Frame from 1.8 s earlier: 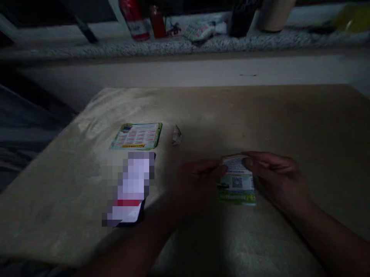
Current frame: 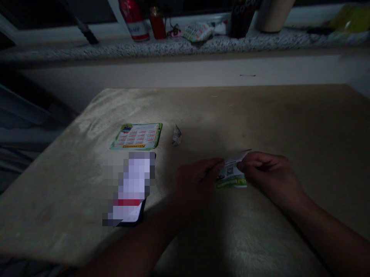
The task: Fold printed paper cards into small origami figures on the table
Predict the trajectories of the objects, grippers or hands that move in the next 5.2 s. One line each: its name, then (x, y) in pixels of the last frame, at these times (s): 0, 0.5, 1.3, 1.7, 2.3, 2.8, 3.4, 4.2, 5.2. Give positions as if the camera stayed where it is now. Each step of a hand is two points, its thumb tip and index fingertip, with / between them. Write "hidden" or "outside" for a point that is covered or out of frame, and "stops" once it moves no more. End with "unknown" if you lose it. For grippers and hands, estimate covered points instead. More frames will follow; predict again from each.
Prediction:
green and white printed paper card with QR code: (232, 171) (231, 169) (223, 160) (224, 163) (227, 165) (229, 167) (232, 173) (224, 166) (228, 171)
left hand: (221, 165)/(227, 164) (221, 166)/(226, 161) (211, 157)/(214, 154) (214, 156)/(217, 157) (217, 159)/(219, 160) (219, 160)/(221, 161) (222, 162)/(223, 168) (215, 155)/(215, 158) (223, 161)/(225, 160)
right hand: (237, 166)/(238, 166) (236, 170)/(238, 171) (237, 170)/(233, 167) (234, 173)/(231, 166) (234, 171)/(230, 163) (240, 170)/(233, 166) (243, 172)/(244, 176) (248, 164)/(243, 165) (244, 171)/(243, 174)

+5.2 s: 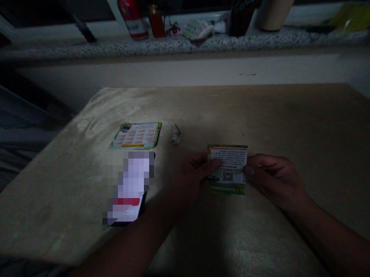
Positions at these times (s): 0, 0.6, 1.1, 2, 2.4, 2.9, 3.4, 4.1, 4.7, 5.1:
green and white printed paper card with QR code: (227, 170) (230, 165) (229, 167) (228, 171) (227, 171) (223, 166) (231, 168) (234, 165) (233, 168) (229, 163)
left hand: (223, 160)/(224, 160) (217, 158)/(213, 157) (219, 163)/(217, 158) (228, 171)/(223, 175) (220, 164)/(218, 170) (212, 161)/(217, 160) (226, 171)/(227, 170) (226, 173)/(227, 177) (224, 167)/(222, 167) (221, 160)/(219, 163)
right hand: (244, 170)/(243, 173) (249, 159)/(248, 167) (245, 166)/(244, 166) (234, 175)/(234, 175) (233, 175)/(235, 177) (237, 173)/(237, 175) (237, 172)/(237, 171) (248, 158)/(249, 158) (241, 161)/(241, 157) (240, 163)/(245, 171)

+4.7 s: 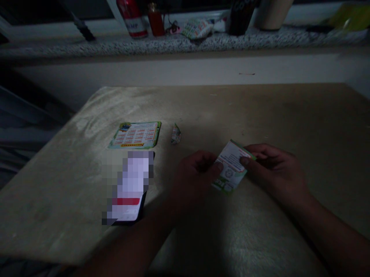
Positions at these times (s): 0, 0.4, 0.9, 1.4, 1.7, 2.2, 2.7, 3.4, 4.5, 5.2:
green and white printed paper card with QR code: (232, 166) (229, 161) (238, 188) (232, 198) (234, 196) (228, 193) (225, 184) (227, 154) (231, 170) (230, 167)
left hand: (224, 166)/(222, 166) (221, 158)/(219, 162) (232, 178)/(227, 177) (233, 180)/(227, 176) (226, 173)/(223, 174) (227, 166)/(221, 174) (216, 152)/(209, 164) (218, 161)/(214, 157) (226, 166)/(228, 168) (228, 166)/(229, 167)
right hand: (240, 160)/(240, 155) (240, 162)/(245, 169) (240, 171)/(237, 171) (246, 184)/(239, 181) (253, 184)/(244, 183) (242, 186)/(236, 181) (257, 181)/(254, 183) (256, 153)/(255, 158) (238, 168)/(240, 167) (243, 173)/(240, 171)

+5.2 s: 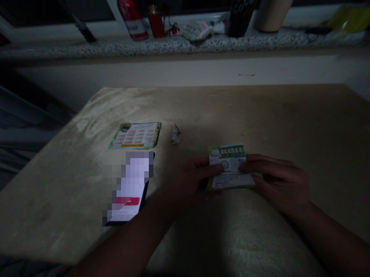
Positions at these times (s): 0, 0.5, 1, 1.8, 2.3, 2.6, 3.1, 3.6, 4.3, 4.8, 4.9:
green and white printed paper card with QR code: (230, 168) (233, 165) (233, 179) stops
left hand: (227, 166)/(228, 167) (230, 173)/(232, 181) (223, 167)/(230, 165) (227, 170)/(224, 169) (226, 171)/(224, 170) (224, 170)/(224, 170) (224, 171)/(225, 172) (225, 174)/(227, 172) (224, 174)/(228, 173) (225, 174)/(225, 173) (225, 175)/(225, 174)
right hand: (243, 173)/(240, 171) (248, 167)/(249, 166) (245, 176)/(246, 178) (239, 177)/(237, 170) (241, 177)/(240, 174) (241, 178)/(239, 175) (241, 178)/(240, 176) (242, 179)/(240, 176) (244, 177)/(243, 179) (246, 176)/(246, 176) (245, 175)/(246, 176)

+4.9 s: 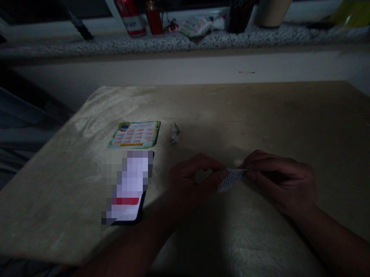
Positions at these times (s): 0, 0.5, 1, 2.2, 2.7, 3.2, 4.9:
green and white printed paper card with QR code: (231, 178) (230, 181) (232, 184) (231, 179) (231, 179) (231, 179) (222, 169)
left hand: (226, 174)/(225, 173) (228, 176)/(228, 174) (234, 180)/(234, 179) (227, 177)/(230, 176) (222, 173)/(224, 174) (221, 172)/(223, 174) (216, 155)/(214, 158)
right hand: (246, 174)/(247, 175) (243, 177)/(244, 173) (240, 178)/(236, 179) (240, 177)/(242, 178) (243, 171)/(244, 172) (243, 171)/(243, 172) (232, 170)/(234, 177)

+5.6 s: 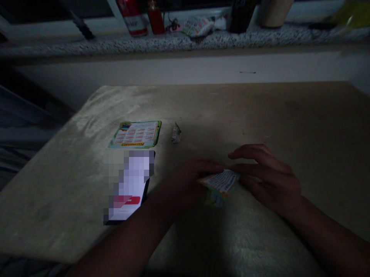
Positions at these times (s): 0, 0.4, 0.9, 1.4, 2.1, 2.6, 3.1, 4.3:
green and white printed paper card with QR code: (220, 184) (224, 184) (229, 175) (228, 176) (231, 176) (230, 177) (229, 160) (240, 176)
left hand: (224, 168)/(220, 171) (228, 174)/(230, 172) (228, 178)/(228, 175) (229, 180)/(225, 178) (224, 179)/(230, 179) (225, 175)/(225, 175) (222, 160)/(218, 159) (235, 181)/(236, 181)
right hand: (236, 176)/(230, 171) (242, 181)/(234, 180) (241, 176)/(238, 180) (243, 178)/(239, 180) (242, 180)/(243, 183) (247, 173)/(248, 176) (246, 170)/(247, 170) (246, 179)/(246, 180)

